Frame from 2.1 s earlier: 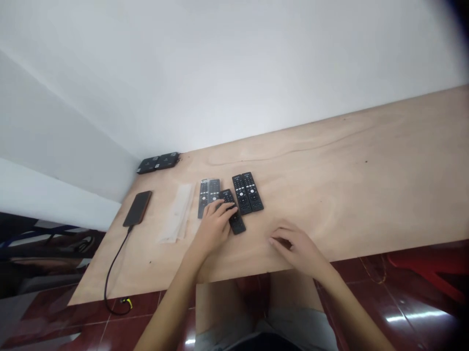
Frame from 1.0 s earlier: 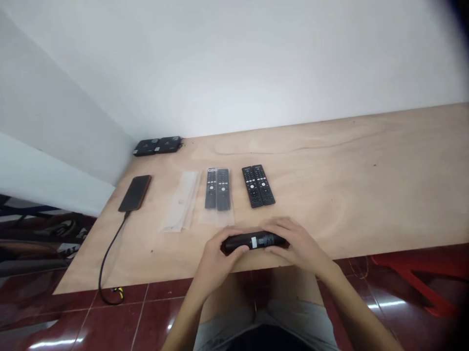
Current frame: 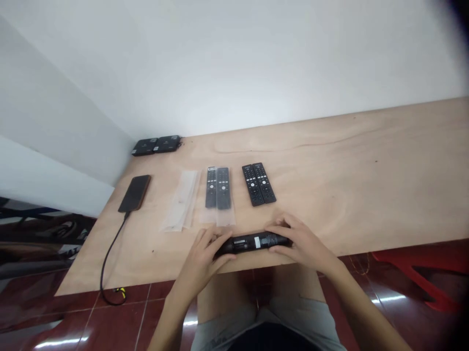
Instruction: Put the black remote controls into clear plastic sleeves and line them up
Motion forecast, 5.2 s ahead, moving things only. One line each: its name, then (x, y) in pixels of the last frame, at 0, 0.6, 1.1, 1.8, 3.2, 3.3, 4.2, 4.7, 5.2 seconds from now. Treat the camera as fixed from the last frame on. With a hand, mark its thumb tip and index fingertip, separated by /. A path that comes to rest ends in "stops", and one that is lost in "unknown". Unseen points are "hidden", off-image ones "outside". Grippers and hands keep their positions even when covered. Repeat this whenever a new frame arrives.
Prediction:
black remote control: (256, 243) (257, 243) (257, 241) (266, 233) (273, 242) (272, 241) (263, 242) (260, 242) (256, 244)
clear plastic sleeve: (181, 200) (181, 200) (181, 200) (182, 204) (213, 223) (214, 223) (217, 243) (217, 246) (226, 248)
left hand: (232, 255)/(234, 233) (233, 253)/(235, 233) (248, 251)/(251, 235) (173, 227)/(175, 227) (240, 246)/(242, 238) (240, 248)/(244, 237) (246, 258)/(249, 231) (246, 255)/(249, 227) (255, 253)/(259, 229)
right hand: (271, 248)/(262, 230) (271, 248)/(262, 230) (270, 248)/(261, 229) (278, 230)/(269, 228) (277, 254)/(271, 236) (276, 252)/(271, 234) (270, 254)/(263, 232) (266, 253)/(257, 232) (265, 257)/(256, 229)

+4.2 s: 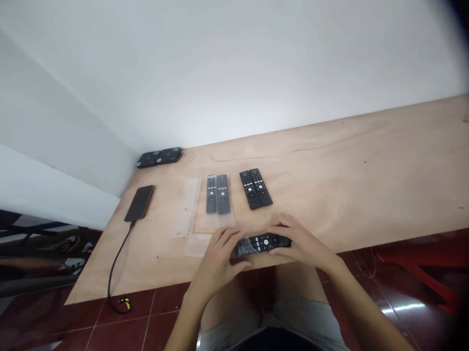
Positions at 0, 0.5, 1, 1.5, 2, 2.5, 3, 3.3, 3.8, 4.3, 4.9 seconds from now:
black remote control: (262, 243) (259, 243) (256, 246) (248, 247) (264, 241) (264, 238) (238, 203) (235, 191) stops
black remote control: (249, 190) (249, 190) (249, 190) (249, 190) (249, 190) (249, 190) (249, 190) (249, 190) (268, 230) (258, 248) (251, 248)
clear plastic sleeve: (218, 246) (219, 249) (227, 250) (242, 249) (268, 240) (267, 242) (240, 212) (235, 201) stops
left hand: (247, 259)/(248, 233) (247, 257)/(248, 229) (255, 254)/(258, 230) (256, 253)/(258, 230) (258, 248)/(264, 241) (268, 241)/(267, 234) (240, 205)/(244, 199) (235, 194)/(245, 182) (261, 242)/(273, 227) (237, 259)/(243, 247) (238, 250)/(238, 243)
right hand: (269, 254)/(261, 233) (265, 254)/(256, 233) (264, 257)/(255, 231) (278, 239)/(269, 218) (296, 236)/(294, 234) (287, 262)/(287, 268) (284, 234)/(293, 246) (285, 233)/(297, 245) (281, 257)/(282, 242) (284, 255)/(273, 248) (263, 251)/(252, 234)

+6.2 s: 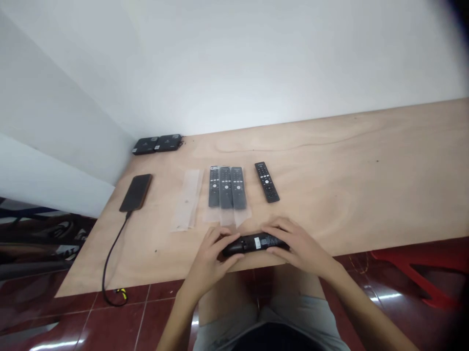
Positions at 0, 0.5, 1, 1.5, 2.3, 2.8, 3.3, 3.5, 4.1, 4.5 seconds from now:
black remote control: (256, 243) (258, 242) (269, 238) (271, 235) (286, 246) (283, 244) (270, 245) (260, 245) (249, 246) (241, 250)
clear plastic sleeve: (188, 200) (188, 200) (187, 202) (204, 217) (227, 225) (231, 225) (222, 254) (217, 257) (225, 251) (248, 248)
left hand: (239, 253)/(241, 236) (249, 253)/(253, 235) (181, 237)/(187, 222) (225, 244)/(226, 239) (257, 255)/(265, 240) (257, 251)/(265, 232) (255, 260)/(259, 231) (249, 256)/(254, 232) (256, 252)/(261, 228) (268, 252)/(275, 232)
right hand: (269, 250)/(259, 230) (268, 251)/(258, 231) (277, 237)/(270, 231) (282, 243)/(272, 226) (297, 253)/(284, 240) (294, 252)/(282, 235) (282, 252)/(268, 240) (271, 253)/(257, 238) (282, 237)/(268, 225) (279, 240)/(271, 225)

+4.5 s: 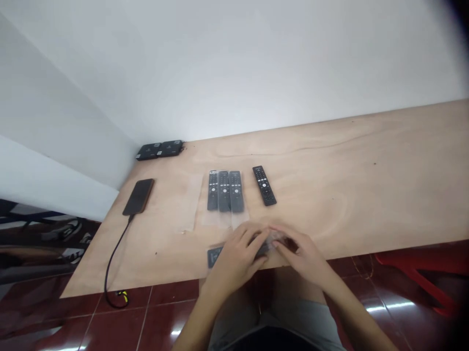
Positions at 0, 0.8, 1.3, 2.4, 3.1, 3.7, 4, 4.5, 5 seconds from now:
black remote control: (238, 253) (284, 234) (256, 230) (248, 193) stops
black remote control: (265, 185) (265, 185) (265, 185) (274, 198) (265, 199) (268, 198) (284, 214) (257, 248) (246, 243)
clear plastic sleeve: (245, 251) (286, 237) (257, 235) (249, 199) stops
left hand: (265, 255)/(272, 235) (238, 229)/(242, 226) (237, 232)/(241, 225) (253, 207)/(256, 196) (235, 226)/(232, 211) (232, 226)/(232, 228) (230, 230)/(233, 228) (238, 257)/(243, 246) (230, 238)/(231, 237)
right hand: (275, 242)/(268, 228) (294, 261)/(291, 261) (262, 261)/(254, 258) (277, 216)/(272, 209) (272, 225)/(262, 210) (272, 223)/(264, 217) (291, 228)/(285, 218) (273, 258)/(263, 251) (257, 248)/(252, 230)

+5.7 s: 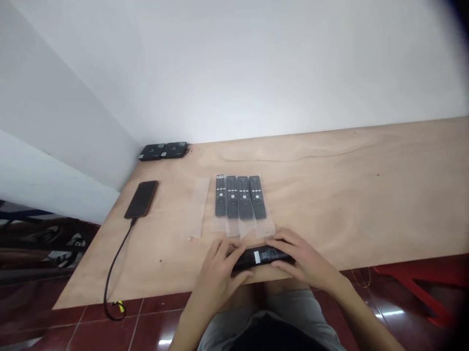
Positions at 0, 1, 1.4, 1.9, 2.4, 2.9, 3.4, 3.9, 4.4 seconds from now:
black remote control: (258, 256) (259, 255) (259, 256) (268, 248) (273, 247) (286, 265) (282, 262) (274, 260) (267, 260)
clear plastic sleeve: (197, 208) (197, 208) (197, 208) (197, 209) (206, 237) (216, 243) (216, 253) (215, 262) (220, 269)
left hand: (249, 268)/(251, 247) (244, 266)/(245, 247) (251, 265)/(253, 247) (192, 239)/(196, 228) (227, 263)/(232, 258) (246, 261)/(247, 259) (246, 278)/(256, 263) (250, 273)/(258, 262) (257, 272)/(262, 251)
right hand: (274, 263)/(263, 244) (274, 261)/(265, 244) (272, 264)/(264, 248) (281, 250)/(269, 246) (282, 256)/(273, 236) (297, 274)/(284, 255) (294, 270)/(279, 254) (288, 269)/(271, 255) (281, 269)/(265, 255)

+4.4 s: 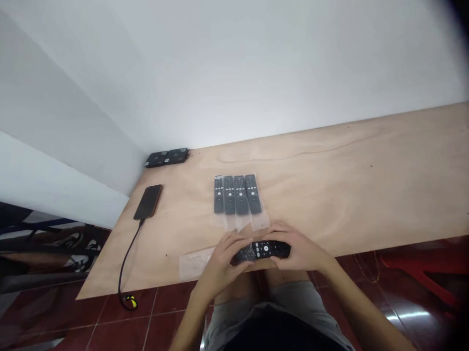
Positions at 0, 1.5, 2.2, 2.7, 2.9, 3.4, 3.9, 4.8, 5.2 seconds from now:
black remote control: (262, 251) (262, 246) (298, 215) (268, 189) stops
clear plastic sleeve: (218, 260) (268, 245) (300, 217) (269, 196) stops
left hand: (253, 262)/(256, 242) (260, 256)/(265, 239) (228, 230)/(230, 221) (230, 233)/(232, 226) (227, 231)/(231, 229) (229, 232)/(230, 228) (225, 228)/(228, 220) (228, 229)/(231, 224) (227, 230)/(230, 223)
right hand: (275, 259)/(259, 246) (299, 239)/(290, 229) (306, 223)/(303, 216) (267, 210)/(264, 199) (276, 223)/(270, 220) (273, 228)/(266, 220) (269, 234)/(262, 226) stops

